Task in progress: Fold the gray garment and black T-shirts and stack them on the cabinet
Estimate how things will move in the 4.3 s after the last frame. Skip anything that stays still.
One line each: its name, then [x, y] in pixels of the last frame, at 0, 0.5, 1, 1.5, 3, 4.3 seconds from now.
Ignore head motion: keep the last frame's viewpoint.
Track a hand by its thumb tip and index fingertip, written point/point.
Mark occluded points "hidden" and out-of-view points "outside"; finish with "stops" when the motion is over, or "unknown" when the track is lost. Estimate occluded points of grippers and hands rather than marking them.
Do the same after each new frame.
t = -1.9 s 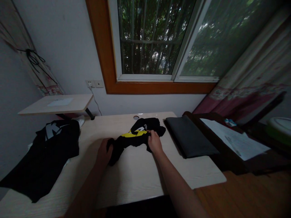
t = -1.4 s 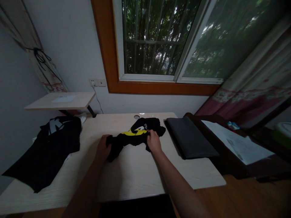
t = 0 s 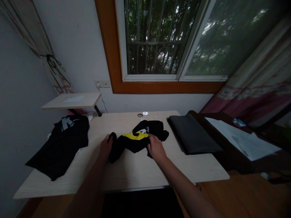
black T-shirt with white LIFE lettering and yellow print: [137, 139] [136, 144] [135, 144] [134, 144] [132, 146] [132, 138]
left hand: [112, 138]/[114, 138] [109, 140]/[111, 140] [106, 139]/[108, 138] [105, 139]/[107, 138] [106, 140]/[106, 139] [104, 117]/[102, 114]
right hand: [151, 144]/[147, 136] [151, 147]/[148, 141] [152, 145]/[149, 140] [151, 147]/[147, 142] [152, 126]/[149, 126] unknown

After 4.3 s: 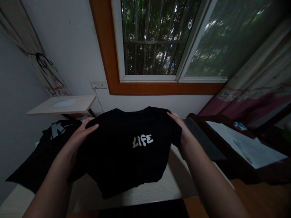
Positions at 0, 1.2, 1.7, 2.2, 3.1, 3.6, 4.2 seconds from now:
black T-shirt with white LIFE lettering and yellow print: [128, 148] [129, 144] [132, 141] [134, 140] [133, 159] [132, 159] [134, 148]
left hand: [97, 126]/[96, 122] [122, 159]/[128, 156] [103, 137]/[105, 137] [119, 161]/[120, 157] [106, 151]/[107, 155] [107, 147]/[107, 143] [113, 133]/[111, 129]

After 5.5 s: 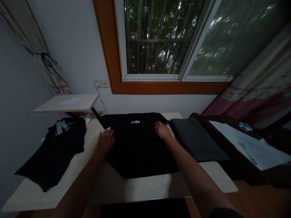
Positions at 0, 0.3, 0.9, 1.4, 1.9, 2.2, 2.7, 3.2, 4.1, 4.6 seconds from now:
black T-shirt with white LIFE lettering and yellow print: [137, 143] [137, 143] [136, 145] [135, 150] [135, 151] [133, 153] [131, 156] [132, 155] [134, 156] [135, 161]
left hand: [113, 136]/[114, 131] [113, 136]/[114, 131] [110, 148]/[109, 139] [100, 150]/[98, 142] [110, 163]/[110, 147] [100, 163]/[102, 150] [93, 164]/[95, 162] [116, 141]/[116, 135] [101, 147]/[102, 141] [101, 153]/[106, 148]
right hand: [156, 127]/[154, 124] [157, 127]/[155, 123] [159, 144]/[158, 138] [161, 150]/[159, 142] [166, 150]/[165, 143] [164, 158]/[162, 151] [161, 149]/[158, 147] [149, 144]/[149, 136] [164, 143]/[164, 137] [166, 144]/[167, 139]

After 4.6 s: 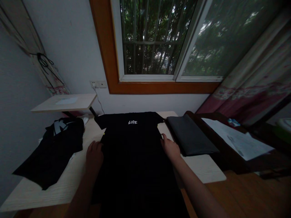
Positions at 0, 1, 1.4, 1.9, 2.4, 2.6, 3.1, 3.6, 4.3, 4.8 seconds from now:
left hand: [100, 150]/[104, 146] [115, 136]/[112, 131] [108, 137]/[108, 131] [112, 145]/[114, 140] [106, 147]/[107, 142] [106, 144]/[106, 143] [119, 138]/[117, 132] [111, 140]/[108, 133] stops
right hand: [162, 140]/[163, 135] [146, 136]/[146, 130] [158, 137]/[158, 131] [155, 141]/[153, 134] [148, 140]/[147, 133] [146, 143]/[146, 136] [137, 143]/[137, 134] [154, 139]/[154, 133] stops

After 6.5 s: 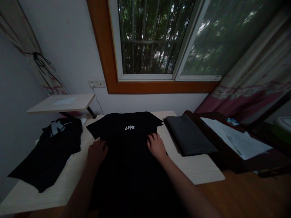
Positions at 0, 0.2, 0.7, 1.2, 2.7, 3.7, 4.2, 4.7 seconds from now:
black T-shirt with white LIFE lettering and yellow print: [130, 161] [130, 163] [131, 166] [131, 167] [131, 170] [131, 164] stops
left hand: [106, 145]/[106, 144] [105, 148]/[104, 148] [113, 142]/[113, 143] [117, 144]/[117, 137] [114, 150]/[113, 145] [117, 129]/[116, 124] [126, 128]/[125, 122] [122, 127]/[121, 119]
right hand: [149, 140]/[148, 137] [149, 143]/[149, 141] [147, 139]/[148, 140] [148, 143]/[148, 138] [150, 145]/[151, 145] [147, 125]/[147, 121] [135, 125]/[134, 121] [139, 125]/[137, 120]

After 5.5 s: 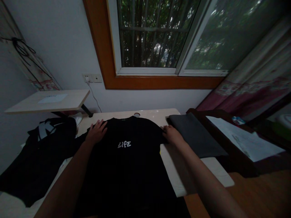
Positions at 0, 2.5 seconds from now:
left hand: [106, 129]/[107, 122] [130, 128]/[130, 123]
right hand: [164, 133]/[164, 130] [169, 137]/[172, 133]

